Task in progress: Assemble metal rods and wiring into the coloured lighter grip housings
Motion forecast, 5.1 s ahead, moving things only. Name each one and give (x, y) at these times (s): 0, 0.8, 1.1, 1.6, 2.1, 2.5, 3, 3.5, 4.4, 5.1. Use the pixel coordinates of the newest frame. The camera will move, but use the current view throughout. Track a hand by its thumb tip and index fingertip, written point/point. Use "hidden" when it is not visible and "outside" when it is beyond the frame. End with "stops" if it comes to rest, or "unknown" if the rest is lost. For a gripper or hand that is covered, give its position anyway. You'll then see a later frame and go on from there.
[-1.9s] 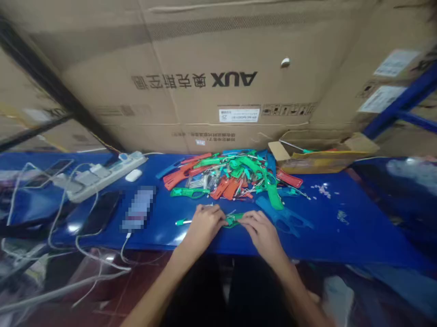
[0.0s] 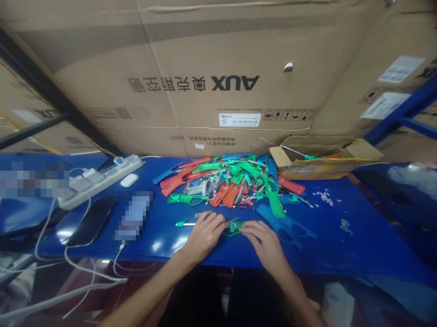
clear lighter gas tank: hidden hidden hidden hidden hidden hidden hidden hidden (217, 202) (268, 244)
left hand: (222, 225)/(228, 226) (216, 229)/(220, 216) (209, 225)/(212, 219) (214, 222)/(216, 224) (214, 226)/(217, 228) (207, 233)/(212, 223) (207, 213)/(210, 213) (213, 211)/(215, 211) (220, 204)/(221, 204) (269, 244)/(275, 241)
right hand: (245, 230)/(237, 234) (244, 230)/(235, 218) (235, 233)/(229, 222) (227, 241)/(226, 224) (227, 248)/(224, 234) (271, 260)/(270, 239) (264, 265)/(270, 240) (264, 265)/(270, 240) (257, 268)/(270, 241) (311, 211)/(309, 203)

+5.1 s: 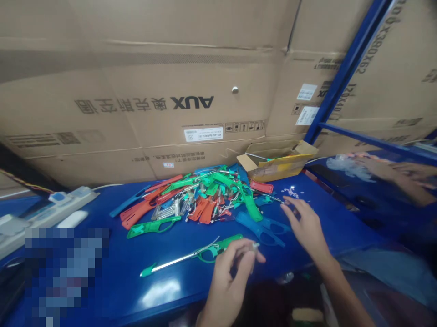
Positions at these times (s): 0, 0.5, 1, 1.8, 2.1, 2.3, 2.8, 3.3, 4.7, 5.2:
clear lighter gas tank: (250, 250) (178, 249) (189, 251) (189, 248) (188, 246) (195, 244) (196, 244) (203, 251) (210, 260) (210, 259)
tiny white plastic part: hidden hidden hidden hidden hidden hidden (293, 202) (273, 208) (217, 261) (218, 257)
left hand: (251, 248)/(257, 244) (173, 251)/(174, 242) (186, 250)/(189, 241) (189, 247)/(191, 238) (189, 245)/(193, 237) (194, 244)/(196, 235) (196, 246)/(199, 237) (211, 254)/(209, 248) (212, 256)/(214, 262) (213, 256)/(215, 258)
right hand: (283, 205)/(281, 199) (288, 200)/(285, 202) (285, 204)/(280, 203) (290, 199)/(286, 193) (287, 199)/(286, 204) (291, 201)/(289, 205) (292, 200)/(291, 204) (275, 211)/(274, 212) (223, 260)/(226, 263) (224, 255)/(222, 253)

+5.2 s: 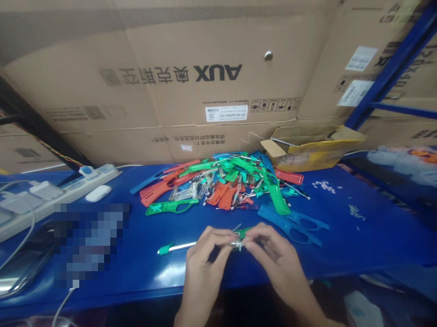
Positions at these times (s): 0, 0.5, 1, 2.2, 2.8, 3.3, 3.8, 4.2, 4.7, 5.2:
clear lighter gas tank: (232, 244) (247, 236) (270, 228) (269, 230) (268, 232) (264, 230) (260, 231) (257, 231) stops
left hand: (235, 242)/(238, 245) (240, 242)/(251, 229) (244, 235)/(249, 208) (235, 232)/(243, 232) (236, 233)/(245, 234) (238, 233)/(246, 231) (238, 233)/(246, 233) (236, 233)/(245, 234) (236, 234)/(245, 236) (235, 232)/(241, 238)
right hand: (247, 243)/(246, 240) (239, 250)/(239, 246) (262, 231)/(255, 222) (255, 226)/(253, 225) (255, 229)/(252, 228) (255, 230)/(253, 228) (254, 231)/(251, 229) (254, 234)/(250, 230) (252, 235)/(248, 232) (253, 230)/(251, 230)

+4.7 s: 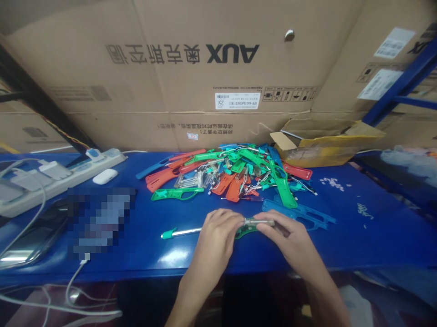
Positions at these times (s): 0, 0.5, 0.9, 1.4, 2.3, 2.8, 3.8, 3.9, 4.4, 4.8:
clear lighter gas tank: (261, 223) (261, 220) (258, 221) (259, 220) (261, 224) (260, 225) (256, 228) (253, 227) (254, 224) (255, 223)
left hand: (241, 223)/(249, 225) (239, 221)/(245, 227) (237, 220)/(244, 228) (232, 232)/(229, 216) (233, 238)/(231, 227) stops
right hand: (257, 225)/(253, 222) (258, 221)/(255, 220) (255, 221)/(252, 222) (256, 221)/(256, 219) (260, 215)/(258, 223) (254, 220)/(250, 222) (257, 224)/(241, 226) (258, 224)/(241, 227) (254, 225)/(248, 224) (260, 223)/(249, 221)

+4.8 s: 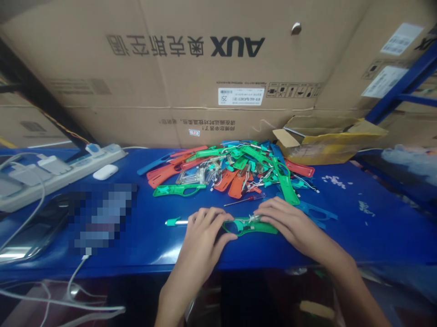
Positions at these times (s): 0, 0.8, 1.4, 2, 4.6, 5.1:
green housing cover half: (287, 189) (287, 189) (287, 189) (287, 189) (262, 263) (248, 221)
left hand: (235, 234)/(235, 223) (235, 233)/(236, 224) (236, 233)/(237, 224) (235, 235)/(234, 223) (217, 274)/(219, 237) (219, 223)/(217, 217)
right hand: (264, 219)/(252, 218) (263, 222)/(254, 222) (257, 234)/(245, 226) (247, 243)/(243, 222) (274, 265)/(269, 264) (266, 229)/(262, 216)

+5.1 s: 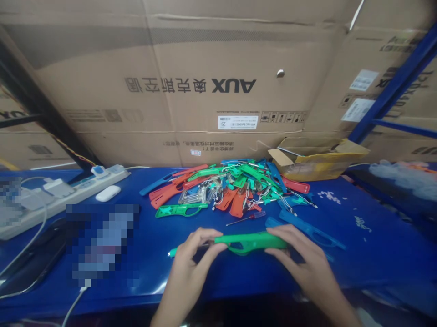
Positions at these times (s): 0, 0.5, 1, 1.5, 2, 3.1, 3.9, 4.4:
green lighter housing with metal rod: (240, 248) (242, 244) (237, 246) (236, 248) (239, 248) (238, 248) (238, 247) (255, 247)
green housing cover half: (251, 242) (262, 223) (253, 237) (249, 241) (252, 241) (249, 243) (248, 245) (270, 254)
left hand: (223, 245)/(221, 239) (217, 244)/(223, 239) (219, 245)/(223, 244) (221, 246)/(219, 229) (220, 244)/(222, 243) (222, 246)/(224, 243) (219, 243)/(223, 243) (199, 324)/(176, 281)
right hand: (269, 249)/(265, 236) (273, 232)/(271, 221) (266, 243)/(261, 228) (263, 245)/(257, 231) (265, 243)/(257, 228) (262, 252)/(250, 236) (260, 250)/(245, 239) (289, 269)/(276, 254)

